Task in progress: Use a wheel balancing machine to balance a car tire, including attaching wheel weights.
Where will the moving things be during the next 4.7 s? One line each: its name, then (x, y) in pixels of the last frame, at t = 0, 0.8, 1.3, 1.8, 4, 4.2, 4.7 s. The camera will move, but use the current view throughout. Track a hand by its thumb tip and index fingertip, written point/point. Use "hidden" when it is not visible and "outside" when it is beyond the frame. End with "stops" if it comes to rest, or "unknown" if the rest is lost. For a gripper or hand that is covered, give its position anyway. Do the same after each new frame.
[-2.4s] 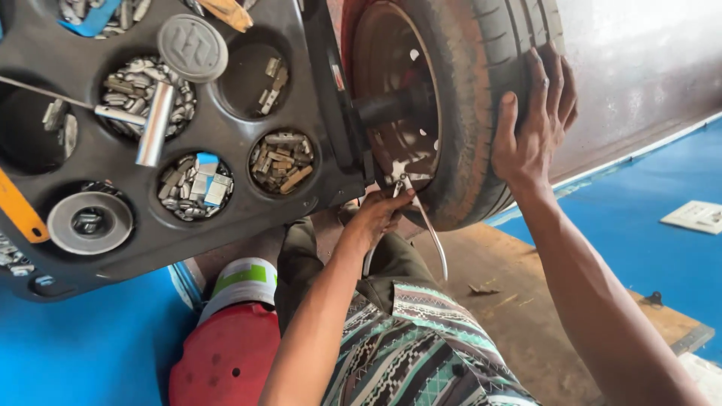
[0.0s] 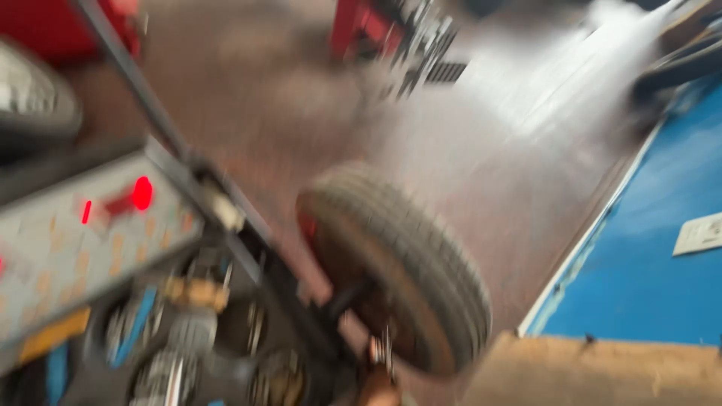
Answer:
car tire on steel rim: (395, 271) (395, 271) (403, 265) (417, 262) (477, 220) (477, 220) (451, 244)
silver wheel weight pliers: (381, 352) outside (125, 377) hidden hidden outside outside
metal T-handle pick: (171, 378) (171, 378) (171, 378) hidden hidden (510, 235) (442, 182)
left hand: (413, 364)/(404, 352) outside (147, 383)/(126, 397) (209, 303)/(191, 290) (535, 292)/(528, 269) (535, 262)/(519, 245) (454, 256)/(405, 273)
right hand: (399, 386)/(394, 390) outside (421, 283)/(451, 227) (417, 286)/(450, 227) (459, 265)/(440, 261) (494, 217)/(476, 234) (439, 186)/(424, 184)

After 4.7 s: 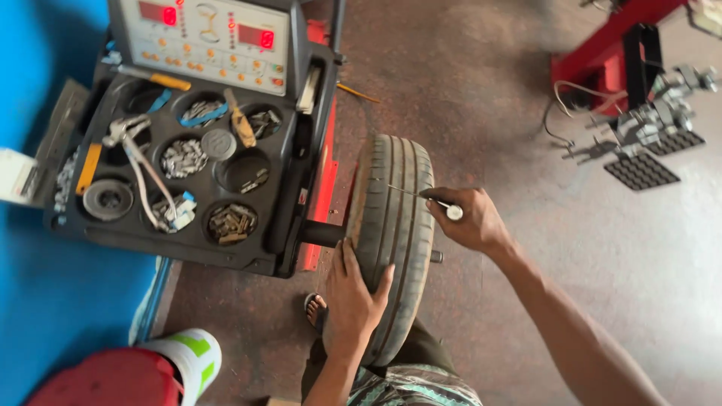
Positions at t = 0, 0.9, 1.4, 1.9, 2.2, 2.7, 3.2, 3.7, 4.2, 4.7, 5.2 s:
car tire on steel rim: (386, 248) (394, 240) (411, 245) (409, 248) (397, 257) (376, 261) (392, 257) (397, 256) (404, 261) (400, 260) (404, 251)
metal T-handle pick: (434, 203) (419, 251) (481, 223) (439, 195) (423, 202) (432, 236) (430, 258) (475, 210) (474, 233) (470, 280) (481, 233)
left hand: (391, 268)/(344, 239) (395, 270)/(345, 270) (410, 270)/(358, 266) (430, 267)/(368, 267) (430, 249)/(363, 247) (425, 262)/(355, 261) (418, 285)/(354, 280) (426, 273)/(366, 264) (427, 281)/(358, 277) (387, 275)/(353, 254) (382, 318)/(339, 311)
right hand: (431, 206)/(425, 196) (423, 245)/(417, 238) (482, 225)/(474, 210) (448, 202)/(437, 193) (429, 212)/(414, 206) (429, 238)/(411, 231) (436, 261)/(426, 253) (467, 217)/(459, 204) (469, 241)/(459, 231) (466, 287)/(454, 279) (482, 242)/(473, 229)

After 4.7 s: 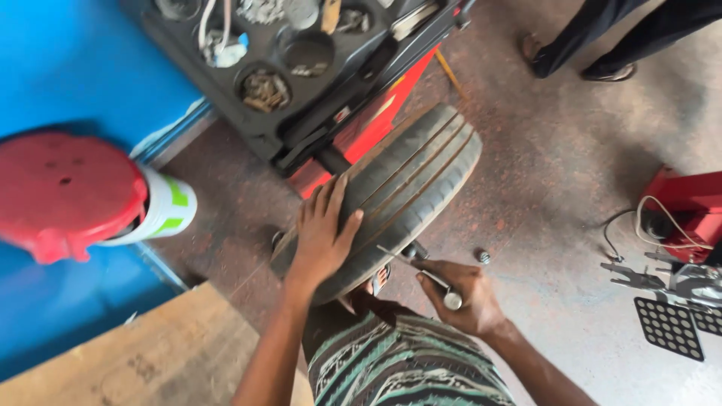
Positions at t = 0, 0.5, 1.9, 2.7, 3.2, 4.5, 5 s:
car tire on steel rim: (378, 203) (403, 205) (428, 198) (432, 175) (339, 121) (336, 136) (336, 136)
metal T-handle pick: (432, 280) (480, 246) (482, 242) (526, 227) (351, 119) (284, 49) (284, 49)
left hand: (357, 214)/(341, 175) (328, 253)/(295, 221) (420, 236)/(362, 184) (424, 233)/(375, 175) (371, 224)/(335, 175) (235, 104)/(246, 118) unknown
right hand: (423, 276)/(416, 262) (467, 244)/(468, 229) (470, 240)/(466, 226) (512, 210)/(519, 198) (334, 123)/(340, 100) unknown

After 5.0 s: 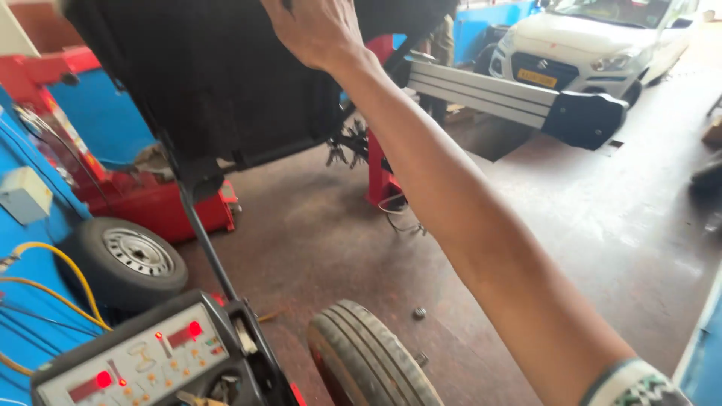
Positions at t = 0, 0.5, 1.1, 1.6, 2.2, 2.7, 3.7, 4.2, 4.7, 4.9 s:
dark gray wheel balancer hood: (243, 73) (297, 96) (356, 309) (351, 340) (384, 350) (409, 372) outside (423, 405) (425, 396) (432, 404)
right hand: outside/(293, 12) (364, 92)/(382, 59) outside/(560, 387) outside/(442, 386) outside outside outside outside outside outside

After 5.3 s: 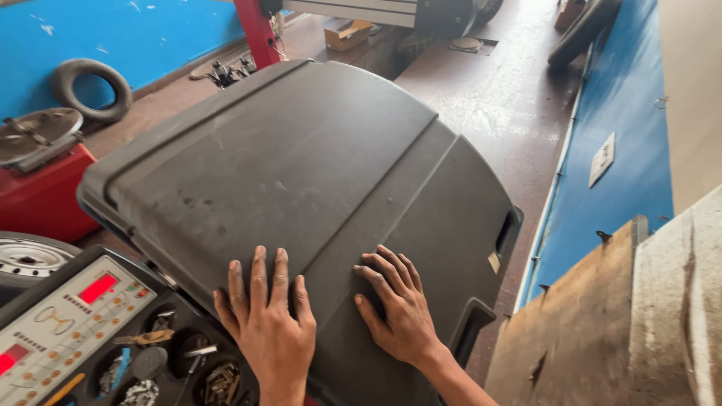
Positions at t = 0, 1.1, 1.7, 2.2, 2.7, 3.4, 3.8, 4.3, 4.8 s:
dark gray wheel balancer hood: (314, 220) (311, 224) (319, 222) (321, 217) (326, 217) (316, 212) (309, 209) (280, 206) (256, 209)
left hand: (299, 280)/(281, 256) (297, 285)/(282, 260) (295, 293)/(277, 263) (333, 284)/(305, 243) (333, 284)/(306, 242) (333, 284)/(307, 243) (332, 283)/(306, 247) (326, 286)/(301, 250) (326, 301)/(307, 263)
right hand: (359, 298)/(359, 268) (359, 297)/(358, 269) (359, 292)/(357, 271) (356, 275)/(359, 271) (358, 273)/(362, 269) (358, 272)/(359, 268) stops

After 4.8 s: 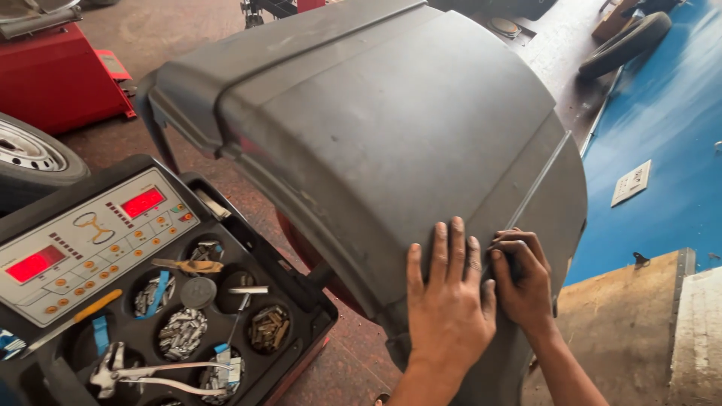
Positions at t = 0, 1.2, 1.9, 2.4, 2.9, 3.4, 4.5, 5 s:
car tire on steel rim: (316, 259) (316, 259) (316, 259) (316, 259) (316, 259) (316, 259) (316, 259) (379, 198)
dark gray wheel balancer hood: (400, 164) (407, 164) (453, 196) (430, 209) (471, 195) (579, 41) outside hidden
left hand: (490, 282)/(469, 238) (489, 304)/(475, 260) (485, 321)/(452, 274) (466, 367)/(386, 338) (466, 322)/(380, 297) (585, 255)/(560, 174) outside (230, 19)/(211, 30)
right hand: (496, 250)/(496, 248) (508, 249)/(508, 251) (504, 261)/(499, 249) (516, 301)/(514, 269) (557, 320)/(561, 285) (648, 137)/(601, 75) outside (354, 183)/(344, 164)

